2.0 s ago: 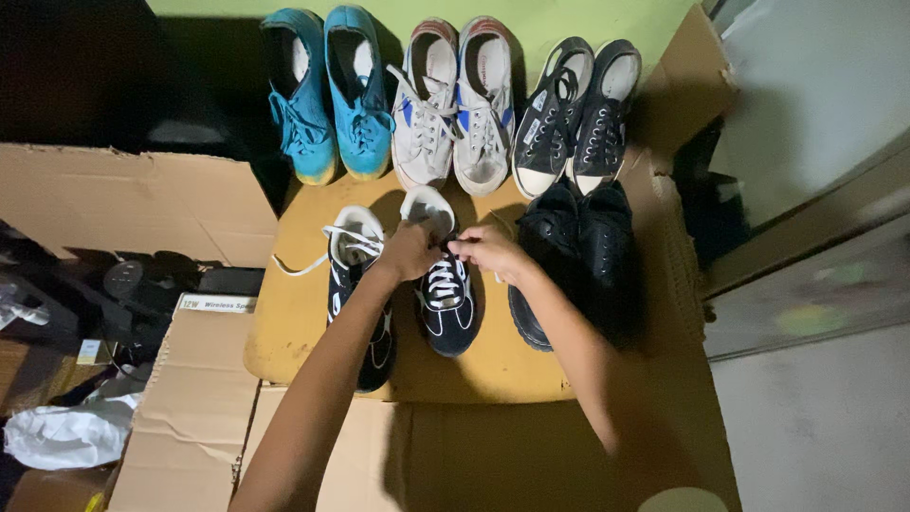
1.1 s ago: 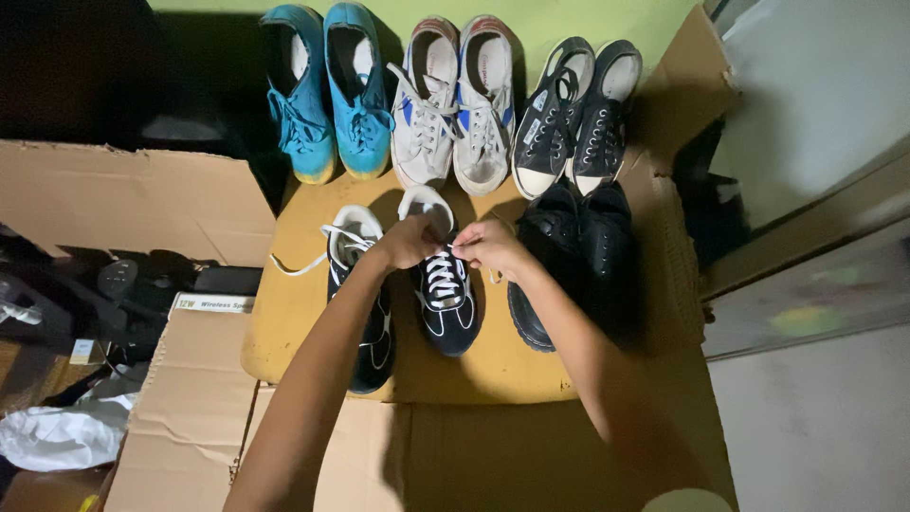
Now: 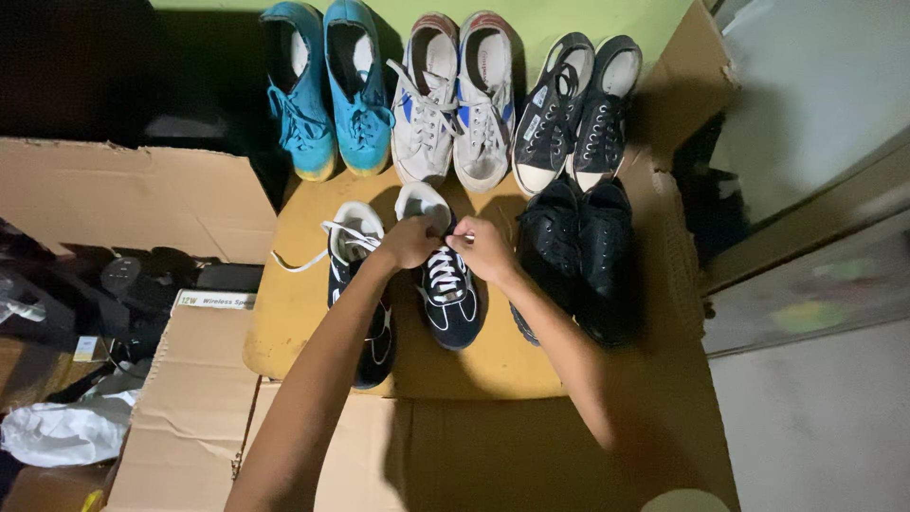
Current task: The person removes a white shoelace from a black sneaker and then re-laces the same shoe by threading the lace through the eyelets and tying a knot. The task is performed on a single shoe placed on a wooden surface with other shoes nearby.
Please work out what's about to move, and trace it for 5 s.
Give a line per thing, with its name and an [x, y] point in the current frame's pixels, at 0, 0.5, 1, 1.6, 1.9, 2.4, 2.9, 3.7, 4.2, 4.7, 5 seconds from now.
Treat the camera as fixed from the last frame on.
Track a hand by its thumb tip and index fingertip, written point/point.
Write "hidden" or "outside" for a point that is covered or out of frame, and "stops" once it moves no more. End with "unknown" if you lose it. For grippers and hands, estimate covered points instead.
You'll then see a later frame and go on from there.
white shoelace: [445, 260] [443, 262] [443, 263] [443, 261] [438, 255] [445, 247] [441, 235] [442, 237] [437, 236] [435, 237] [433, 243]
left hand: [439, 243]/[437, 229] [442, 243]/[442, 224] [442, 246]/[438, 229] [437, 246]/[436, 234] [414, 254]/[410, 231] [396, 222]/[399, 199] [437, 202]/[441, 184] [441, 238]/[435, 221] [428, 220]/[419, 210] [314, 234]/[301, 227] [393, 239]/[390, 209]
right hand: [449, 239]/[456, 239] [453, 232]/[457, 242] [453, 244]/[456, 244] [449, 241]/[455, 239] [466, 239]/[469, 236] [506, 197]/[504, 189] [433, 228]/[434, 223] [442, 221]/[434, 216] [444, 215]/[446, 211] [492, 223]/[508, 197] [460, 246]/[454, 221]

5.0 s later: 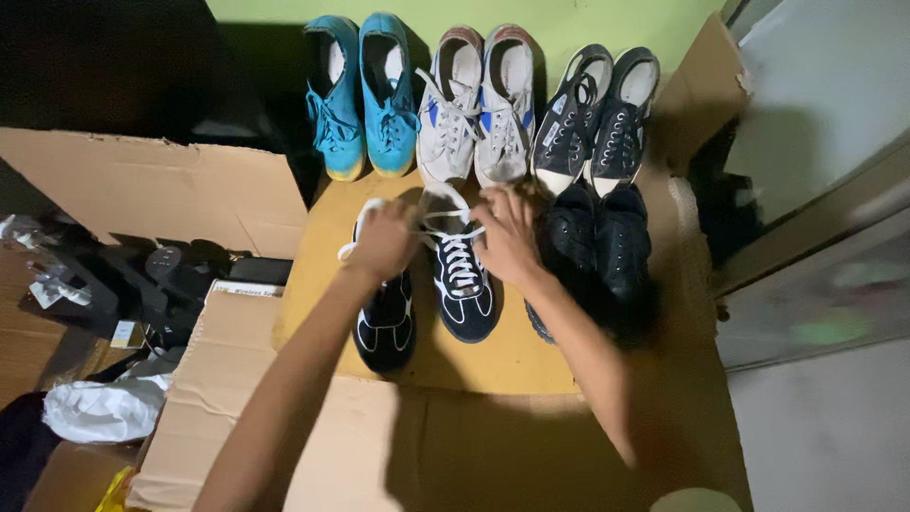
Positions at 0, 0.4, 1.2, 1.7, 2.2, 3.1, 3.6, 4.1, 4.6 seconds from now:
left hand: [415, 234]/[413, 206] [431, 247]/[437, 227] [418, 251]/[438, 228] [425, 245]/[434, 215] [454, 216]/[458, 226] [472, 241]/[456, 221] [465, 243]/[468, 230] [466, 238]/[465, 222] [429, 206]/[421, 195]
right hand: [480, 243]/[475, 218] [471, 243]/[463, 225] [486, 243]/[465, 231] [493, 251]/[483, 230] [504, 214]/[488, 227] [473, 243]/[466, 230] [471, 243]/[465, 241] [477, 238]/[473, 231] [502, 245]/[502, 242]

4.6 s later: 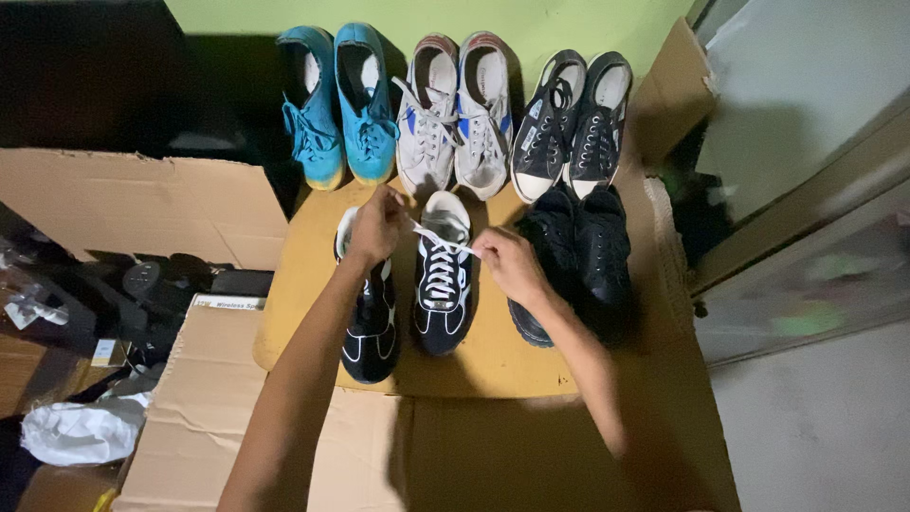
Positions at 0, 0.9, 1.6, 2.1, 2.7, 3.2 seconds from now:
white shoelace: [351, 252] [351, 252] [351, 252] [323, 254] [325, 247] [363, 214]
left hand: [406, 216]/[398, 205] [429, 254]/[434, 244] [342, 236]/[341, 226] [324, 273]/[323, 256] [327, 272]/[317, 253] [378, 229]/[375, 232]
right hand: [479, 252]/[479, 249] [458, 267]/[446, 248] [456, 255]/[444, 238] [347, 261]/[344, 245] [341, 240]/[344, 234] [395, 186]/[391, 182]

